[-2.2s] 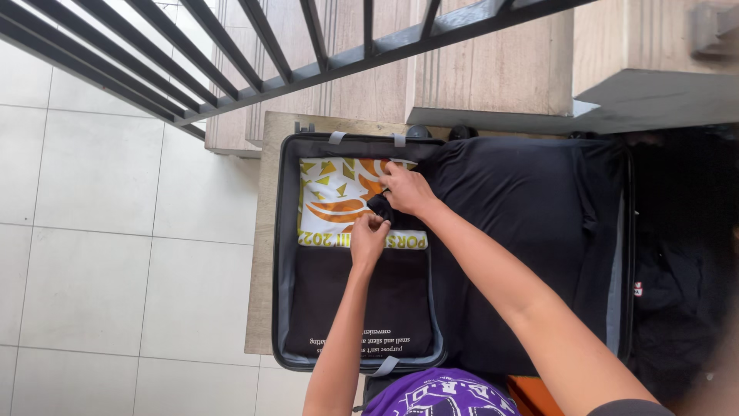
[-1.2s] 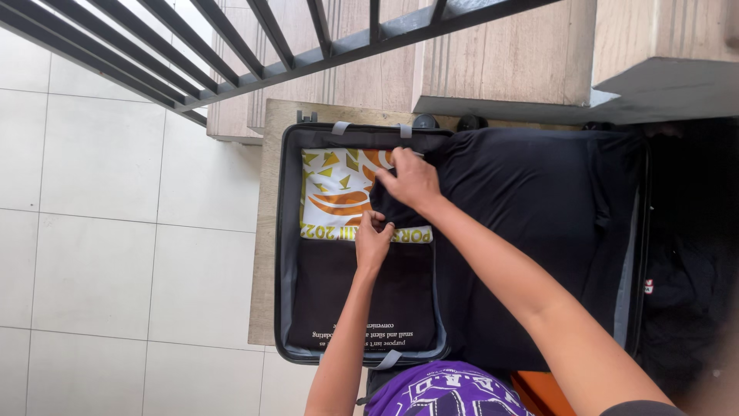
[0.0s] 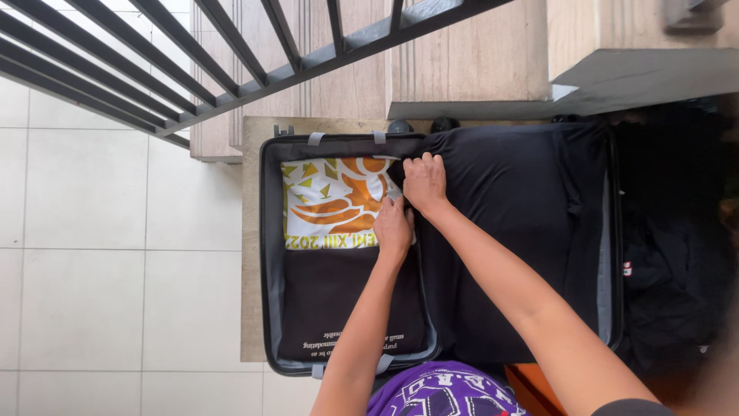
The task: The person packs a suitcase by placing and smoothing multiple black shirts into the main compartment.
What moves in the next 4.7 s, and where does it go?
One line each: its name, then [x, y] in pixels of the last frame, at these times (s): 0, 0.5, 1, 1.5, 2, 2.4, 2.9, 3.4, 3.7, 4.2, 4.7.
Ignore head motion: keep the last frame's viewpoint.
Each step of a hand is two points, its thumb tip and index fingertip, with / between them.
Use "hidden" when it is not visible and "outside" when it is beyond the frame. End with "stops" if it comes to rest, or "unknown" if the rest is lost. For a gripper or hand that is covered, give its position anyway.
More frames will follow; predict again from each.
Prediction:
black Cappucino print shirt: [514, 235] [516, 232] [521, 230] [517, 236] [531, 241] [533, 237] [531, 225] [535, 250] [533, 249] [535, 241] [535, 249]
left hand: [412, 210]/[401, 196] [472, 209]/[467, 203] [466, 211]/[465, 203] [440, 244]/[413, 225] [461, 282]/[448, 265] [527, 297]/[516, 258] [470, 328]/[458, 304] [482, 348]/[468, 330] [498, 371]/[474, 330] [476, 376]/[490, 362] [478, 367]/[465, 345]
right hand: [409, 175]/[410, 171] [448, 165]/[460, 156] [447, 154]/[455, 154] [423, 186]/[441, 172] [437, 167]/[438, 163] [515, 153]/[521, 151] [525, 282]/[524, 274] [504, 325]/[493, 317] [500, 334]/[483, 335] [490, 352]/[494, 340] [496, 353]/[494, 353]

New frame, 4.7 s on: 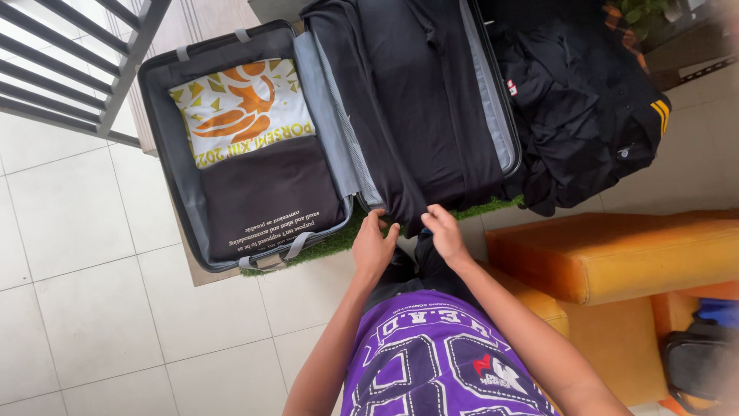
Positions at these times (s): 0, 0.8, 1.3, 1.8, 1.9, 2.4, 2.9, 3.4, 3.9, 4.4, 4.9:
black Cappucino print shirt: [410, 98] [400, 108] [400, 107] [393, 90] [395, 88] [399, 95] [398, 78] [382, 74] [395, 62] [389, 77] [395, 84]
left hand: [396, 226]/[381, 212] [376, 223]/[371, 226] [382, 233]/[370, 231] [409, 182]/[389, 174] [409, 168]/[389, 161] [413, 13]/[390, 21] outside [416, 29]/[396, 37] [388, 76]/[364, 43] [380, 139]/[355, 118] [388, 211]/[375, 188]
right hand: [420, 217]/[421, 220] [424, 222]/[416, 221] [419, 242]/[420, 237] [443, 179]/[457, 171] [442, 170]/[454, 160] [442, 174]/[454, 167] [439, 159]/[447, 161] [446, 165]/[449, 165] [465, 115]/[460, 97] [428, 119]/[438, 83] [479, 184]/[485, 165]

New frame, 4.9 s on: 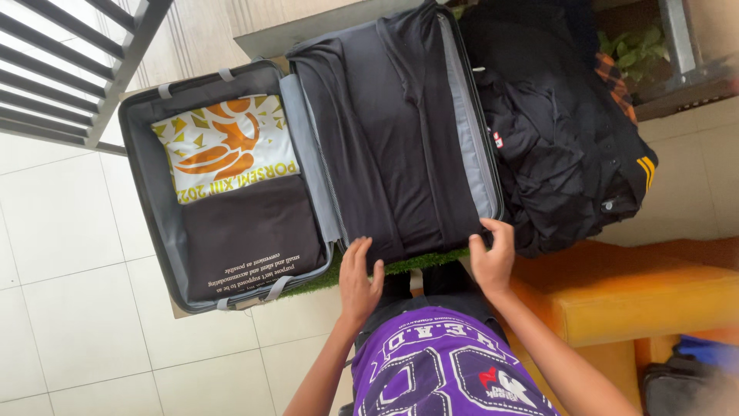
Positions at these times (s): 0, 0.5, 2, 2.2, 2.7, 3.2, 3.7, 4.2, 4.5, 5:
black Cappucino print shirt: [390, 136] [387, 146] [384, 116] [386, 117] [382, 115] [382, 113] [380, 110] [376, 97] stops
left hand: [379, 262]/[367, 238] [376, 283]/[367, 266] [366, 181]/[360, 178] [360, 161]/[350, 169] [365, 169]/[361, 166] [355, 169]/[349, 167] [350, 154]/[333, 145] [334, 137]/[327, 133] [331, 121]/[322, 117] [336, 121]/[328, 118]
right hand: [471, 237]/[477, 219] [459, 263]/[456, 242] [434, 156]/[432, 146] [440, 136]/[442, 133] [432, 154]/[433, 149] [436, 154]/[438, 147] [432, 128]/[448, 95] [443, 108]/[449, 101] [433, 89]/[440, 93] [426, 95]/[427, 90]

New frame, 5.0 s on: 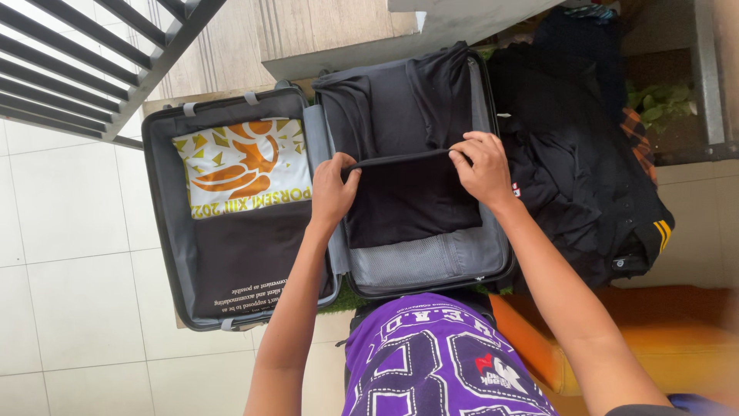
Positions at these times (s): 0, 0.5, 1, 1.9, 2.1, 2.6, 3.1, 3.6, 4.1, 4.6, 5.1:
black Cappucino print shirt: [403, 148] [406, 150] [404, 149] [405, 144] [404, 144] [400, 143] [403, 147] [404, 170] [410, 201] [405, 173] [411, 154]
left hand: [358, 171]/[350, 167] [362, 174]/[347, 155] [375, 188]/[355, 162] [346, 138]/[343, 134] [345, 138]/[328, 116] [356, 146]/[329, 119] [354, 237]/[349, 219] [353, 272]/[352, 263] [359, 309]/[357, 301] [333, 227]/[332, 216] [332, 117]/[327, 111]
right hand: [451, 156]/[453, 151] [453, 145]/[460, 132] [443, 164]/[460, 133] [457, 121]/[463, 114] [457, 114]/[463, 107] [432, 140]/[446, 105] [467, 222]/[469, 198] [482, 251]/[481, 240] [489, 296]/[487, 286] [502, 212]/[504, 201] [467, 99]/[470, 91]

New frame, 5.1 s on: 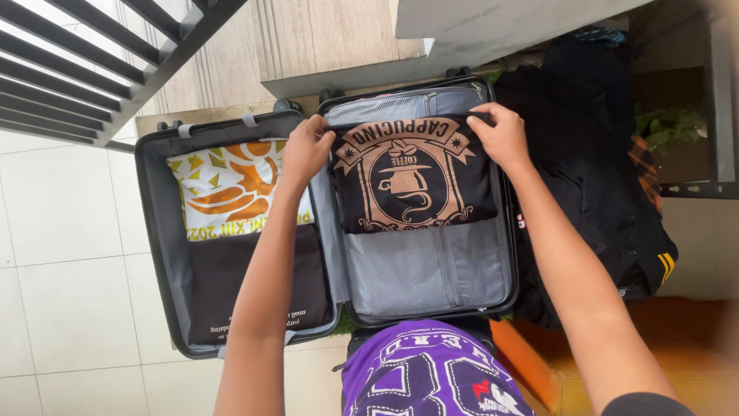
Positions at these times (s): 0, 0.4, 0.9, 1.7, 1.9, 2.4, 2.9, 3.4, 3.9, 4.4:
left hand: [332, 135]/[327, 128] [345, 157]/[325, 160] [342, 161]/[340, 165] [348, 159]/[313, 140] [375, 167]/[355, 135] [373, 166]/[356, 136] [373, 165]/[355, 134] [444, 198]/[442, 159] [358, 146]/[330, 114] [351, 172]/[340, 166]
right hand: [470, 119]/[474, 111] [475, 136]/[491, 130] [481, 143]/[484, 143] [479, 153]/[487, 140] [430, 155]/[438, 124] [442, 140]/[457, 107] [402, 188]/[412, 148] [429, 184]/[441, 152] [439, 211]/[449, 191] [440, 230]/[434, 229]

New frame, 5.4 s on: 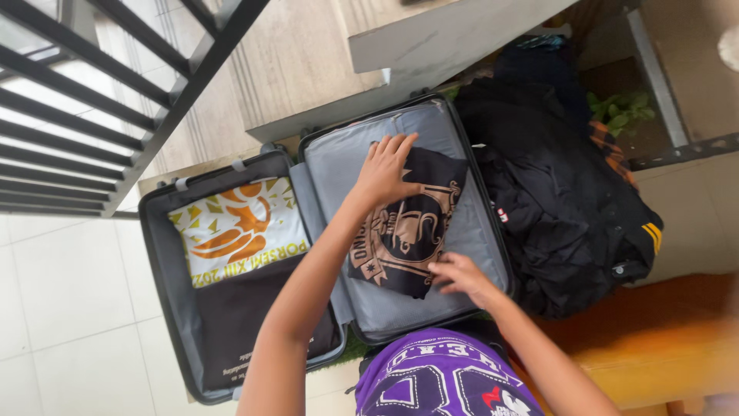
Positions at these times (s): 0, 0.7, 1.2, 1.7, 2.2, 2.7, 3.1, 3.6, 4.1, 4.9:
black Cappucino print shirt: [408, 222] [402, 225] [414, 230] [412, 232] [411, 237] [422, 226] [413, 219] [401, 224] [331, 261] [267, 227]
left hand: [422, 185]/[415, 130] [346, 214]/[338, 220] [359, 201]/[337, 183] [351, 201]/[340, 196] [383, 211]/[374, 184] [362, 223]/[335, 215] [353, 220]/[338, 212] [333, 232]/[335, 220] [261, 274]/[271, 259] [204, 230]/[203, 226]
right hand: [432, 263]/[432, 263] [469, 201]/[463, 190] [412, 190]/[410, 171] [428, 186]/[436, 181] [393, 228]/[388, 196] [480, 191]/[499, 177] [463, 188]/[457, 178] [454, 190]/[446, 184] [387, 230]/[378, 224] [309, 192]/[319, 184]

